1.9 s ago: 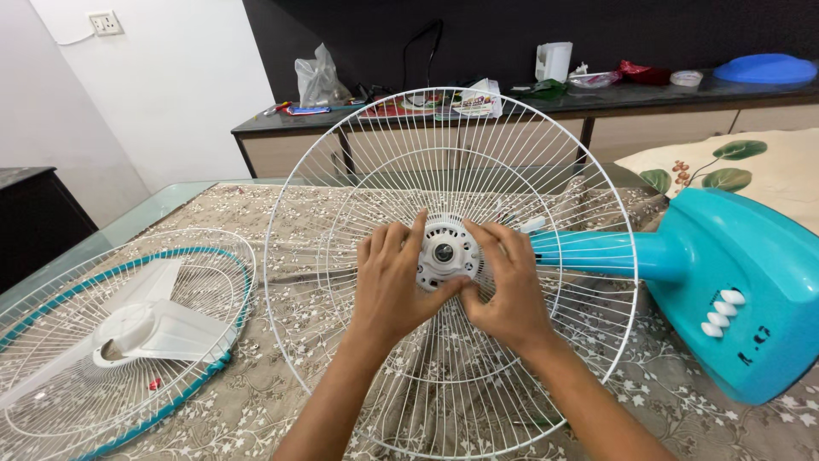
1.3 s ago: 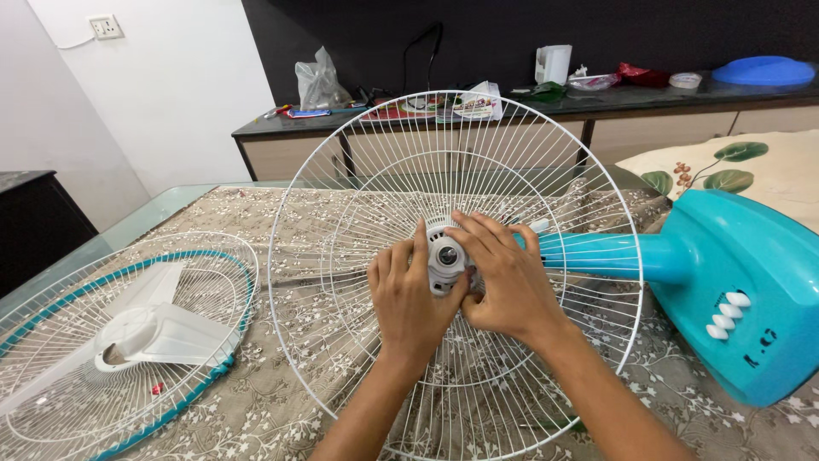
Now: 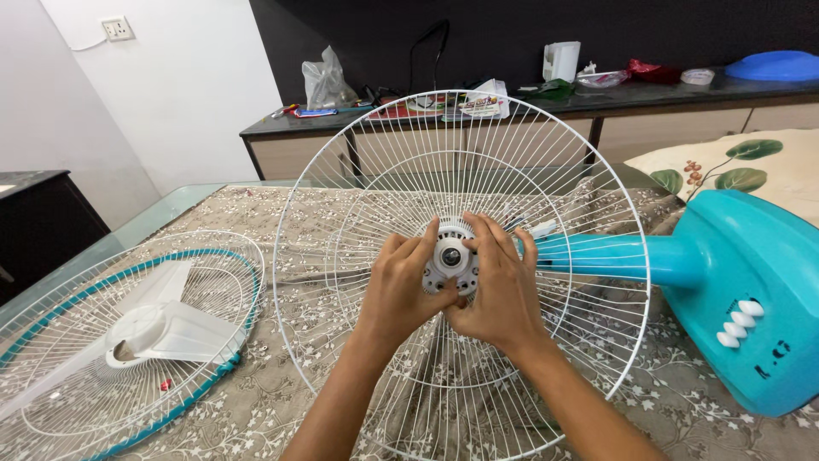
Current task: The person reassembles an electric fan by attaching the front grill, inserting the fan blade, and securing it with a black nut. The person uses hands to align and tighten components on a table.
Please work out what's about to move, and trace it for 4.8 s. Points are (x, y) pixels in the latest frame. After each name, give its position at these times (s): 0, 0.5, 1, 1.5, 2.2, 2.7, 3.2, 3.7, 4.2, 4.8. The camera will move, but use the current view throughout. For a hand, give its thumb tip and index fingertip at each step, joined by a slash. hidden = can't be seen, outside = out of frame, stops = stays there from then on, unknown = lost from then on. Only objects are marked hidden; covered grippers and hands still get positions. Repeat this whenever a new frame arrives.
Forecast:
left hand: (449, 290)/(436, 221) (443, 282)/(431, 215) (435, 272)/(433, 221) (437, 271)/(433, 225) (437, 274)/(439, 235) (312, 218)/(277, 197) (297, 217)/(319, 233) stops
right hand: (454, 297)/(470, 216) (456, 298)/(477, 218) (452, 305)/(480, 225) (452, 297)/(478, 225) (446, 282)/(463, 240) (448, 278)/(442, 237) (438, 280)/(435, 251) (425, 270)/(435, 248) (423, 246)/(446, 240) (430, 278)/(449, 238)

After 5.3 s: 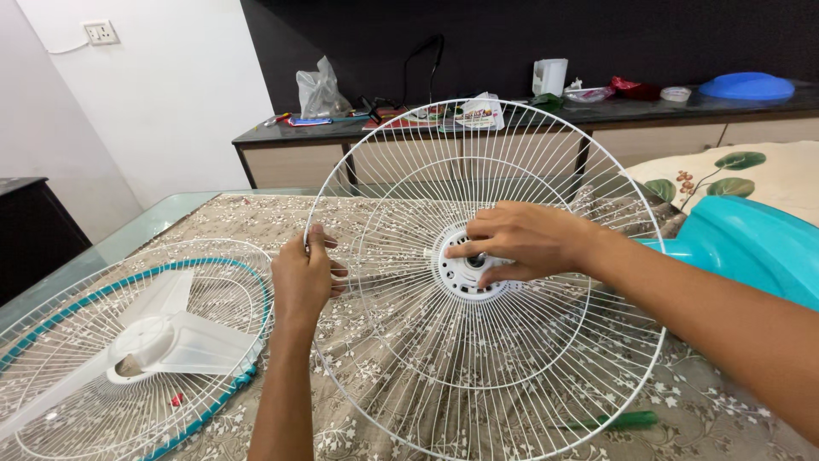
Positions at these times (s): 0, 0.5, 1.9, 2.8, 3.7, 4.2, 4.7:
right hand: (479, 289)/(449, 255) (476, 287)/(451, 256) (457, 281)/(460, 244) (484, 285)/(460, 240) (490, 282)/(450, 267) (495, 273)/(456, 264) (492, 274)/(454, 258)

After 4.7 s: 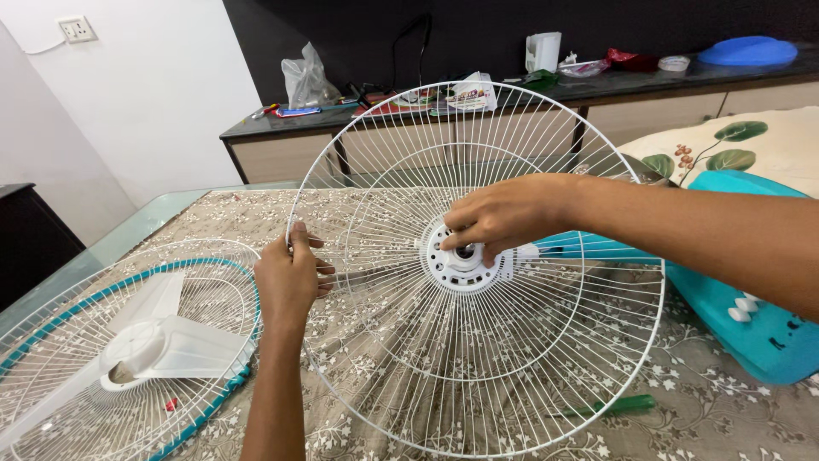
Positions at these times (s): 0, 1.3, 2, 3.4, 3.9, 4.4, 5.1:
translucent three-blade fan propeller: (136, 347) (136, 347) (136, 347) (151, 185) (447, 210) (575, 301) (505, 252)
left hand: (298, 224)/(322, 245) (310, 299)/(312, 300) (254, 321)/(223, 312) (244, 335)/(210, 295) (385, 343)/(397, 320) (446, 382)/(466, 358) (398, 330)/(408, 298)
right hand: (484, 263)/(445, 249) (613, 333)/(635, 276) (594, 334)/(606, 291) (598, 340)/(609, 298) (595, 339)/(612, 293) (596, 343)/(620, 304) (601, 338)/(646, 273)

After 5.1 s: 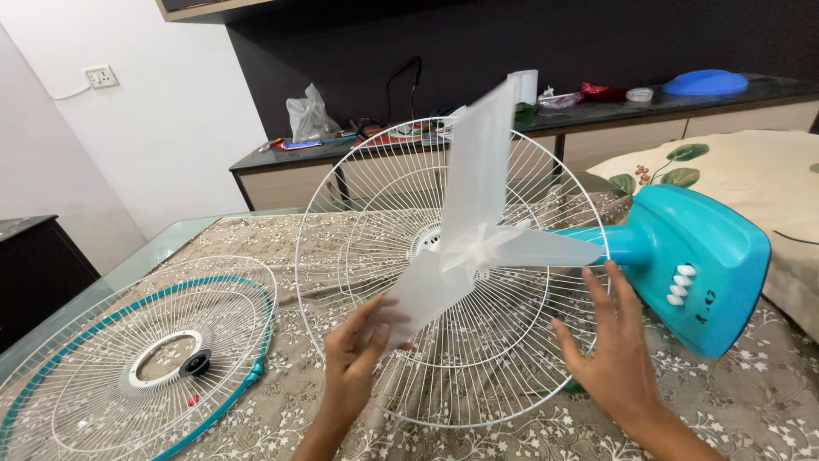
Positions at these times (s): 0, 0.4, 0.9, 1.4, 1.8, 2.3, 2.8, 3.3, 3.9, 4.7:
translucent three-blade fan propeller: (476, 256) (464, 262) (481, 260) (550, 217) (569, 166) (454, 231) (459, 240) (455, 251) stops
left hand: (386, 323)/(394, 296) (372, 321)/(379, 294) (381, 316)/(375, 290) (368, 309)/(365, 288) (375, 317)/(377, 299) (355, 312)/(344, 284) (306, 312)/(335, 293) (315, 314)/(317, 302) (327, 313)/(325, 294) (348, 316)/(335, 305)
right hand: (556, 325)/(586, 268) (571, 306)/(591, 260) (582, 308)/(594, 277) (660, 284)/(659, 265) (643, 278)/(654, 267) (559, 324)/(550, 302) (572, 339)/(552, 306) (560, 341)/(538, 314) (554, 341)/(533, 318) (542, 332)/(545, 301)

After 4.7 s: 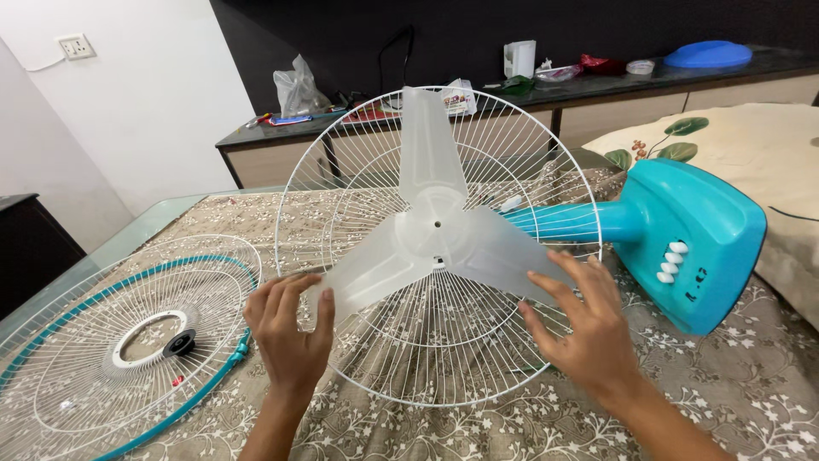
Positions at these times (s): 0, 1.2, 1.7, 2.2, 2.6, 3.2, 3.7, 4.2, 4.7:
left hand: (330, 292)/(316, 281) (333, 294)/(313, 267) (334, 294)/(315, 268) (338, 296)/(320, 269) (361, 309)/(342, 273) stops
right hand: (528, 307)/(532, 277) (518, 310)/(526, 275) (517, 310)/(525, 271) (518, 310)/(532, 257) (519, 308)/(550, 247) (529, 302)/(548, 269) (528, 306)/(543, 262) (529, 307)/(537, 265) (529, 306)/(539, 292)

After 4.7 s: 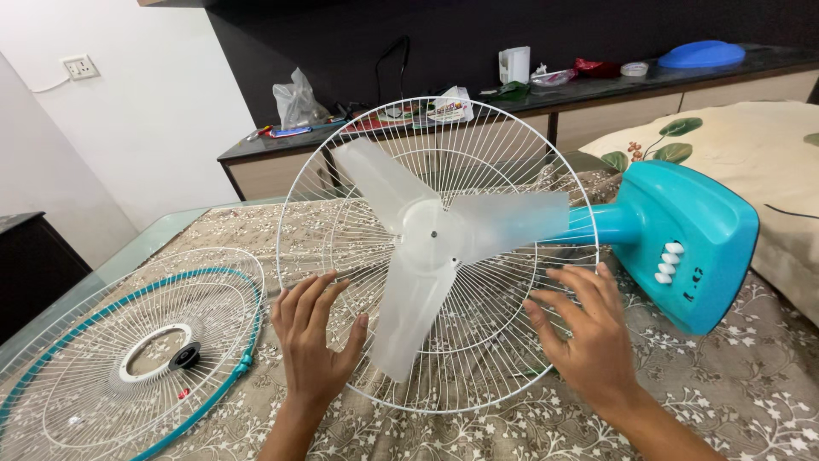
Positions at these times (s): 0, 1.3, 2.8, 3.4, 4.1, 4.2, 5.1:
left hand: (362, 316)/(344, 284) (409, 310)/(396, 278) (436, 234)/(431, 231) (444, 239)/(440, 233) (457, 266)/(433, 238) (455, 270)/(432, 238) (441, 277)/(434, 235)
right hand: (528, 310)/(537, 296) (530, 308)/(528, 276) (543, 305)/(544, 284) (490, 392)/(488, 374) (462, 410)/(453, 360) (474, 380)/(471, 331) (476, 377)/(471, 331)

